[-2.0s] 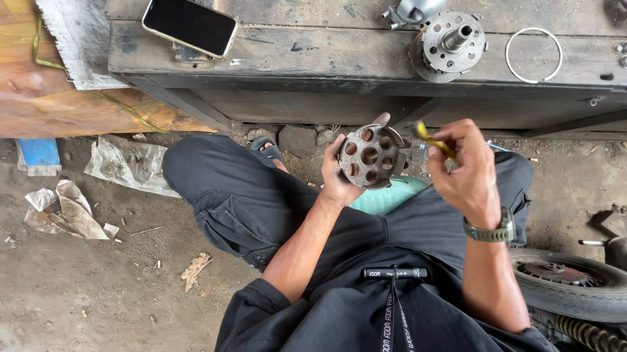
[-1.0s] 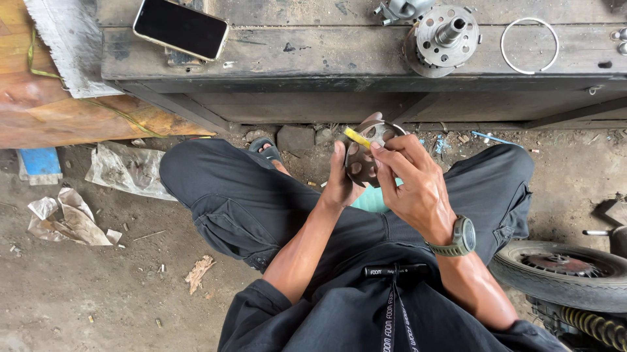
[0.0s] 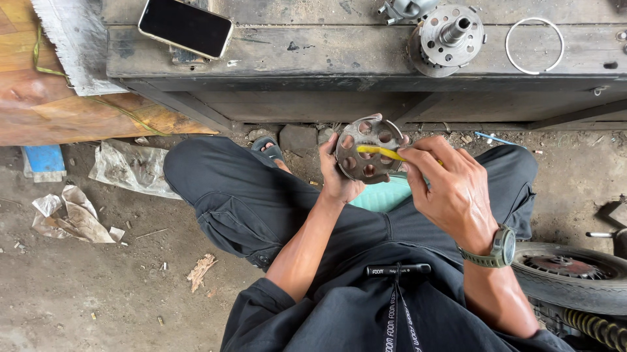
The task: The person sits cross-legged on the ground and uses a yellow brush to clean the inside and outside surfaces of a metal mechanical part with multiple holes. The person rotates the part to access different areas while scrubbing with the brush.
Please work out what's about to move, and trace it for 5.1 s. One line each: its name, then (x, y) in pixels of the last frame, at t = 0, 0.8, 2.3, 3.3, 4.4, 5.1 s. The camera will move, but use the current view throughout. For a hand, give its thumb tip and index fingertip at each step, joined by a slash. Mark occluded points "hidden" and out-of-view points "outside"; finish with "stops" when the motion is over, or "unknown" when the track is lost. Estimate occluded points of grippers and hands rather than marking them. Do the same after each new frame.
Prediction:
round perforated metal clutch housing: (369, 151) (379, 161) (372, 145) (370, 143) (375, 144) (369, 143)
yellow brush: (400, 156) (406, 143) (392, 170) (396, 172) (428, 155) (416, 167)
left hand: (333, 127)/(352, 149) (344, 128)/(391, 137) (312, 126)/(362, 109) (313, 129)/(362, 110) (332, 138)/(373, 120) (328, 135)/(363, 116)
right hand: (408, 160)/(401, 157) (411, 144)/(417, 157) (396, 178)/(396, 181) (399, 179)/(402, 183) (423, 155)/(428, 166) (408, 166)/(412, 174)

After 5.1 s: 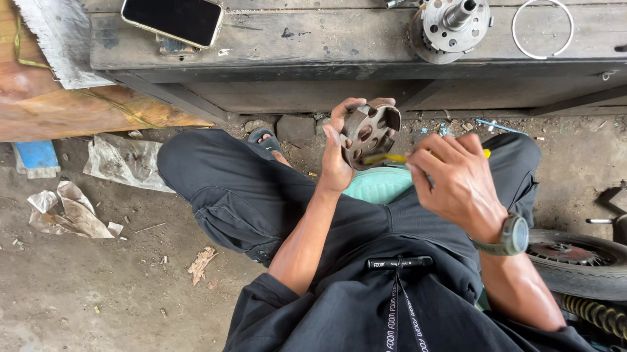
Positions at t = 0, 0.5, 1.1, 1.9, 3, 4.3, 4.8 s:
round perforated metal clutch housing: (370, 135) (373, 139) (368, 137) (348, 129) (372, 137) (356, 132) (366, 135)
yellow brush: (419, 159) (430, 149) (399, 165) (410, 162) (407, 161) (383, 164) (414, 151)
left hand: (327, 127)/(364, 107) (342, 146)/(376, 116) (323, 141)/(362, 101) (300, 133)/(331, 92) (336, 153)/(379, 114) (318, 147)/(351, 99) (324, 146)/(366, 104)
right hand: (411, 158)/(415, 167) (438, 156)/(439, 151) (396, 167)/(396, 164) (411, 165)/(410, 164) (396, 163)/(402, 173) (380, 168)/(383, 166) (405, 152)/(411, 166)

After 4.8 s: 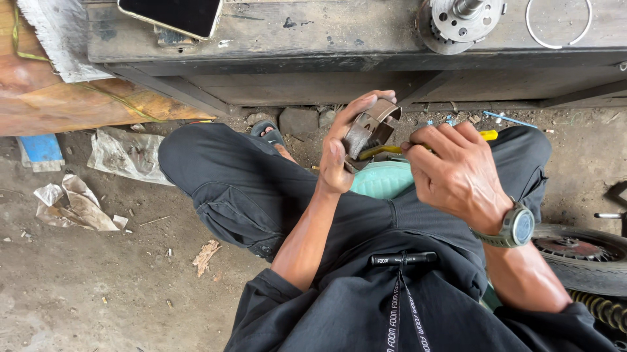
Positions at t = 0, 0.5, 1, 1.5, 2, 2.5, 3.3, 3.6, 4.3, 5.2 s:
round perforated metal clutch housing: (370, 131) (366, 128) (356, 130) (360, 134) (374, 138) (355, 131) (366, 141) (364, 143) (368, 143) (363, 136)
yellow brush: (419, 147) (416, 149) (380, 166) (401, 157) (400, 167) (409, 185) (393, 199) (392, 191) (394, 180) (427, 143)
left hand: (326, 142)/(370, 99) (323, 141)/(362, 96) (314, 148)/(349, 97) (327, 162)/(361, 109) (356, 175)/(368, 115) (334, 165)/(341, 88) (361, 183)/(355, 109) (356, 178)/(357, 110) (355, 177)/(361, 110) (340, 164)/(354, 101)
right hand: (410, 148)/(416, 163) (408, 152)/(419, 162) (381, 171)/(383, 167) (399, 161)/(401, 159) (402, 177)/(409, 168) (402, 176)/(392, 157) (383, 175)/(382, 168) (383, 180)/(382, 173) (389, 166)/(386, 159) (425, 146)/(429, 131)

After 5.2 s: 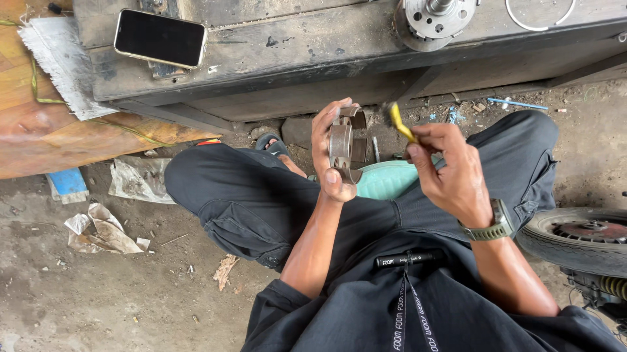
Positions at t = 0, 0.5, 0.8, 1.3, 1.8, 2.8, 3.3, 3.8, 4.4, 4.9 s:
round perforated metal clutch housing: (348, 144) (347, 144) (341, 143) (347, 140) (352, 141) (351, 142) (349, 140) (364, 146) stops
yellow brush: (416, 143) (393, 143) (388, 148) (388, 147) (411, 132) (427, 118) (442, 117) (433, 124) (454, 112) (443, 123)
left hand: (328, 173)/(336, 111) (307, 162)/(333, 106) (299, 154)/(329, 104) (308, 147)/(338, 101) (314, 130)/(352, 102) (314, 128)/(352, 105) (312, 110)/(346, 114) (333, 127)/(370, 103) (337, 118)/(379, 112) (337, 118)/(379, 114)
right hand: (415, 146)/(417, 131) (391, 148)/(390, 149) (388, 152)/(388, 154) (386, 150)/(389, 151) (403, 140)/(403, 140) (422, 123)/(423, 122) (436, 121)/(438, 122) (425, 130)/(430, 128) (440, 122)/(446, 122) (432, 136)/(436, 135)

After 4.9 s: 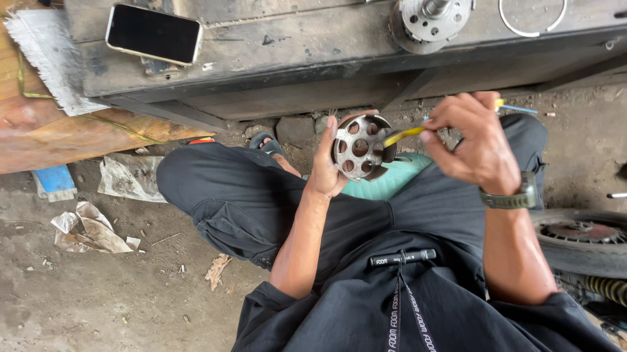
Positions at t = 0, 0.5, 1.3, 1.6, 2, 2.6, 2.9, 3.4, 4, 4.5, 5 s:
round perforated metal clutch housing: (362, 148) (366, 149) (377, 163) (373, 161) (369, 159) (367, 151) (366, 147) (366, 145) (371, 149) (367, 145) (373, 150)
yellow brush: (437, 123) (455, 118) (435, 124) (453, 111) (473, 100) (441, 137) (412, 153) (388, 149) (383, 140) (381, 152) (384, 139)
left hand: (332, 117)/(373, 114) (336, 129)/(362, 133) (354, 126)/(394, 133) (351, 125)/(386, 126) (347, 127)/(384, 129) (338, 125)/(387, 123) (333, 122)/(371, 115) (332, 121)/(376, 116) (342, 125)/(378, 120) (333, 118)/(373, 112) (343, 120)/(379, 129)
right hand: (426, 136)/(430, 135) (446, 127)/(453, 125) (421, 135)/(428, 137) (437, 122)/(445, 122) (461, 111)/(465, 108) (435, 141)/(439, 129) (416, 161)/(416, 153) (392, 158)/(390, 160) (387, 148)/(384, 152) (384, 161)/(384, 163) (387, 149)/(385, 149)

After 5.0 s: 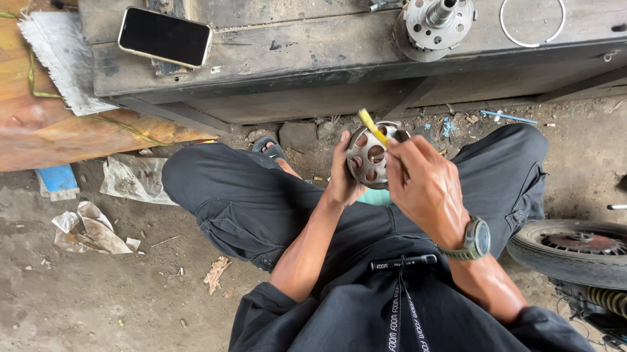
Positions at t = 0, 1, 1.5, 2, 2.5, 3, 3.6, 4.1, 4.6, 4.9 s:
yellow brush: (387, 143) (384, 165) (412, 148) (398, 157) (390, 158) (388, 164) (411, 166) (403, 156) (400, 158) (409, 155)
left hand: (347, 124)/(382, 134) (342, 127)/(377, 149) (348, 128)/(404, 140) (348, 127)/(408, 138) (333, 130)/(402, 139) (322, 124)/(408, 131) (344, 128)/(388, 136) (348, 132)/(391, 142) (346, 132)/(389, 149) (347, 127)/(403, 150)
right hand: (390, 153)/(388, 153) (387, 172)/(396, 187) (420, 150)/(415, 157) (404, 158)/(405, 166) (392, 160)/(396, 172) (388, 166)/(394, 180) (413, 173)/(410, 165) (410, 161)/(405, 165) (406, 163)/(403, 170) (416, 159)/(415, 167)

